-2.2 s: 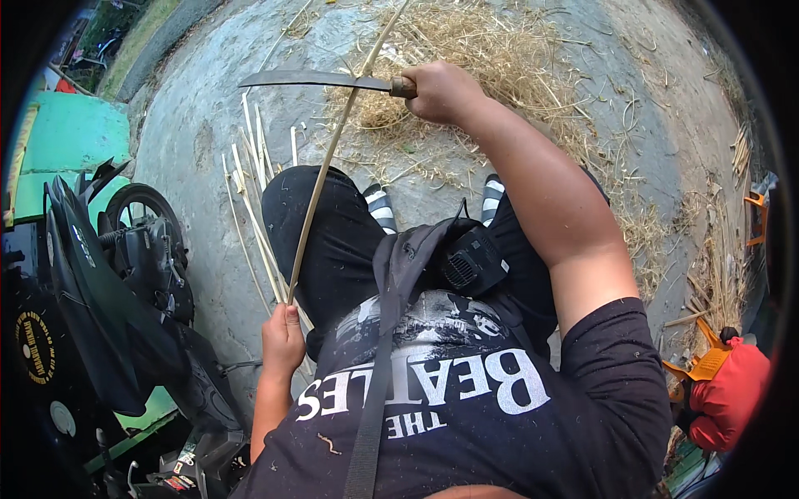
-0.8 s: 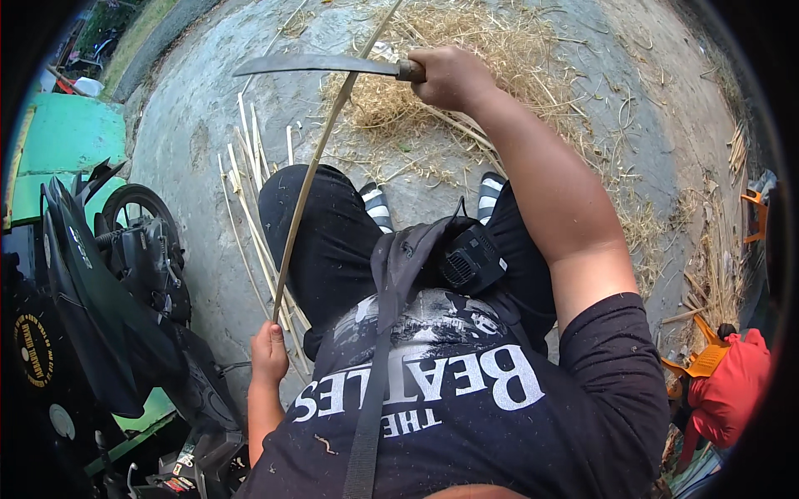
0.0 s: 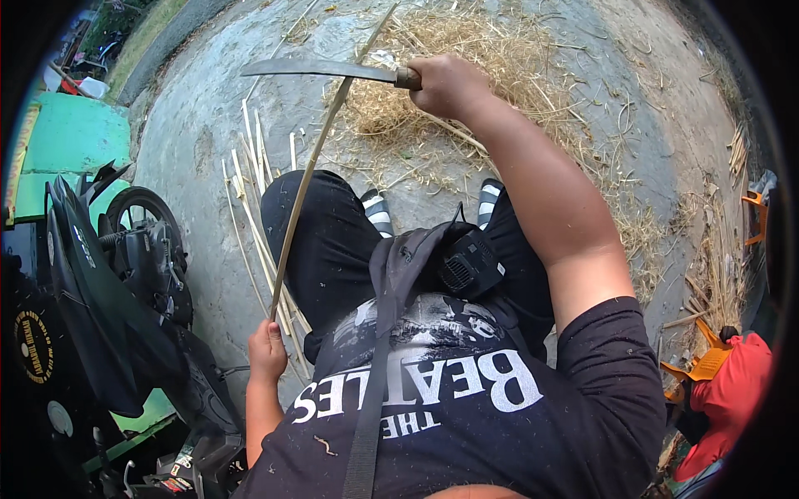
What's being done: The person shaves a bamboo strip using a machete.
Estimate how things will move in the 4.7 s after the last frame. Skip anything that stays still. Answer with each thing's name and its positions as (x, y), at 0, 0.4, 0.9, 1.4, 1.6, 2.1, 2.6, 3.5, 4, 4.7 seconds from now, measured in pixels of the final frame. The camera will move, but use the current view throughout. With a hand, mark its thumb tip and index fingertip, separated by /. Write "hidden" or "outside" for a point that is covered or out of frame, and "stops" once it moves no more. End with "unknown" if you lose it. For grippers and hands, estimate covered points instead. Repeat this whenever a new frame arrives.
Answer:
machete with wooden handle: (333, 69) (357, 45) (376, 22) (459, 13) (448, 14) (311, 155) (317, 133) (319, 131) (329, 106) (373, 49)
long bamboo strip: (317, 151) (320, 160) (322, 166) (323, 154) (315, 144) (307, 136) (331, 115) (340, 119) (345, 124) (350, 119)
left hand: (275, 321)/(274, 337) (267, 323)/(264, 337) (264, 325)/(260, 341) (260, 315)/(268, 337) (268, 307)/(279, 316) (283, 289)/(280, 292) (281, 286)/(280, 288) (297, 281)/(288, 294) (298, 280)/(286, 295) (297, 267)/(283, 281)
right hand: (419, 91)/(415, 86) (435, 82)/(431, 77) (446, 69)/(444, 65) (459, 60)/(463, 57) (455, 52)/(462, 45) (390, 126)/(388, 119) (401, 115)/(396, 107) (399, 132)/(405, 121) (413, 112)/(416, 108) (439, 78)/(439, 75)

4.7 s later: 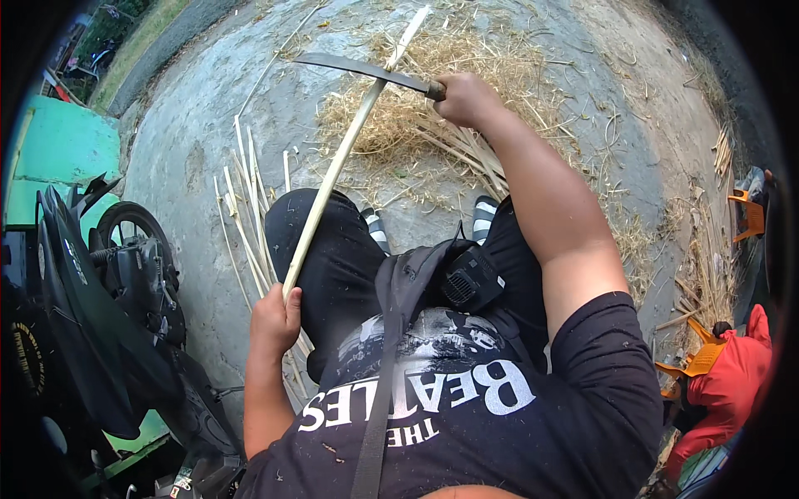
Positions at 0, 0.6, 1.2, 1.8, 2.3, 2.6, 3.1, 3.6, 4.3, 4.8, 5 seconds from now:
machete with wooden handle: (371, 70) (341, 102) (396, 26) (322, 131) (323, 120) (312, 168) (329, 98) (309, 162) (309, 128) (306, 190) (300, 191)
long bamboo strip: (348, 141) (346, 143) (346, 150) (338, 153) (331, 163) (340, 149) (332, 165) (342, 159) (340, 155) (348, 144) (342, 150)
left hand: (298, 289)/(284, 304) (294, 295)/(280, 301) (293, 314)/(281, 313) (299, 313)/(281, 314) (299, 322)/(286, 331) (303, 300)/(292, 317) (309, 300)/(296, 313) (310, 297)/(296, 311) (308, 297)/(296, 313) (309, 300)/(294, 313) (321, 317)/(307, 310)
right hand: (435, 99)/(435, 96) (423, 115)/(422, 113) (446, 81)/(446, 75) (405, 127)/(411, 122) (411, 125)/(410, 119) (402, 158)/(393, 148) (398, 139)/(399, 133) (389, 162)/(390, 155) (396, 146)/(394, 138) (392, 171)/(386, 160) (386, 169)/(385, 159)

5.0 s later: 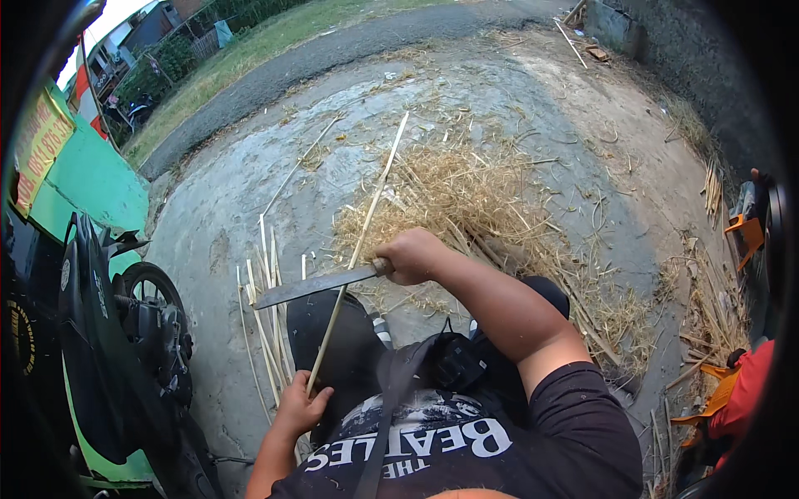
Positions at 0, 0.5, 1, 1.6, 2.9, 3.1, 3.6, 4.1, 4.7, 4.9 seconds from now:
machete with wooden handle: (320, 283) (326, 273) (320, 253) (321, 266) (317, 263) (314, 267) (318, 262) (315, 260) (317, 257) (328, 227)
long bamboo strip: (356, 253) (319, 251) (338, 235) (348, 242) (342, 252) stops
left hand: (328, 390)/(316, 383) (299, 383)/(293, 392) (298, 365)/(295, 381) (306, 367)/(298, 381) stops
right hand: (390, 271)/(390, 263) (393, 275)/(395, 261) (387, 267)/(383, 260) (392, 273)/(389, 265) (388, 269)/(386, 262) (386, 272)/(385, 266) (389, 271)/(387, 263) (385, 260)/(386, 255) (392, 265)/(387, 259) (398, 246)/(394, 241)

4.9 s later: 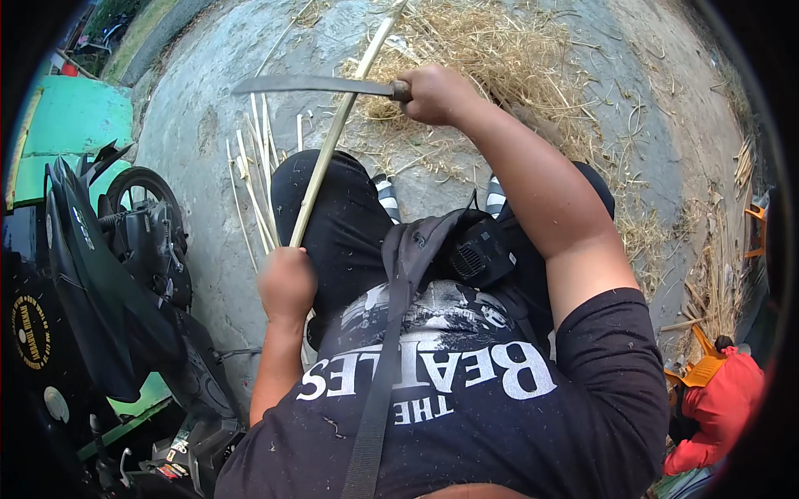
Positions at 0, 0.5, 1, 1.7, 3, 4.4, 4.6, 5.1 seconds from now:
machete with wooden handle: (322, 84) (322, 122) (305, 139) (303, 126) (314, 111) (309, 121) (325, 93) (327, 114)
long bamboo strip: (342, 115) (352, 113) (345, 116) (343, 108) (338, 118) (325, 120) (334, 114) (351, 125)
right hand: (411, 105)/(407, 99) (412, 127)/(410, 119) (396, 136)/(392, 128) (396, 127)/(395, 122) (405, 115)/(406, 110) (400, 127)/(394, 119) (410, 114)/(406, 103) (418, 117)/(413, 110)

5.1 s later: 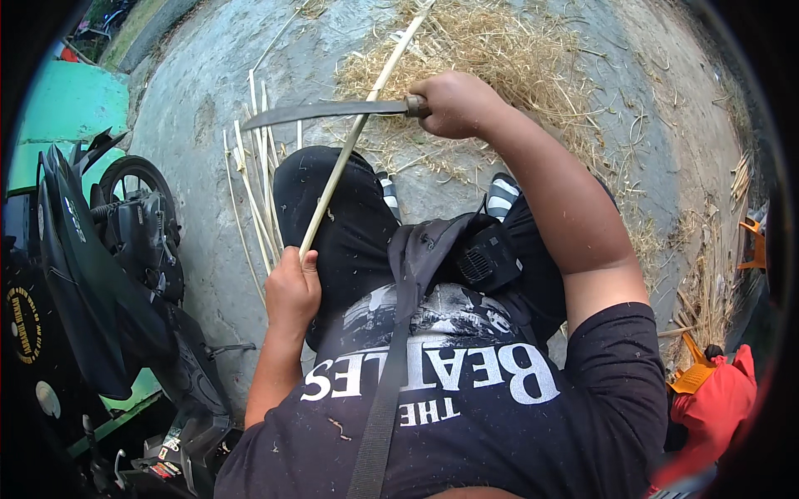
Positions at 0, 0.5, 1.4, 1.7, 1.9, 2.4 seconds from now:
machete with wooden handle: (336, 109) (344, 96) (335, 97) (374, 39) (332, 101) (329, 101)
right hand: (430, 118)/(424, 110) (432, 116)/(428, 107) (433, 110)/(426, 102) (436, 99)/(430, 91) (423, 114)/(422, 106) (419, 123)/(414, 116)

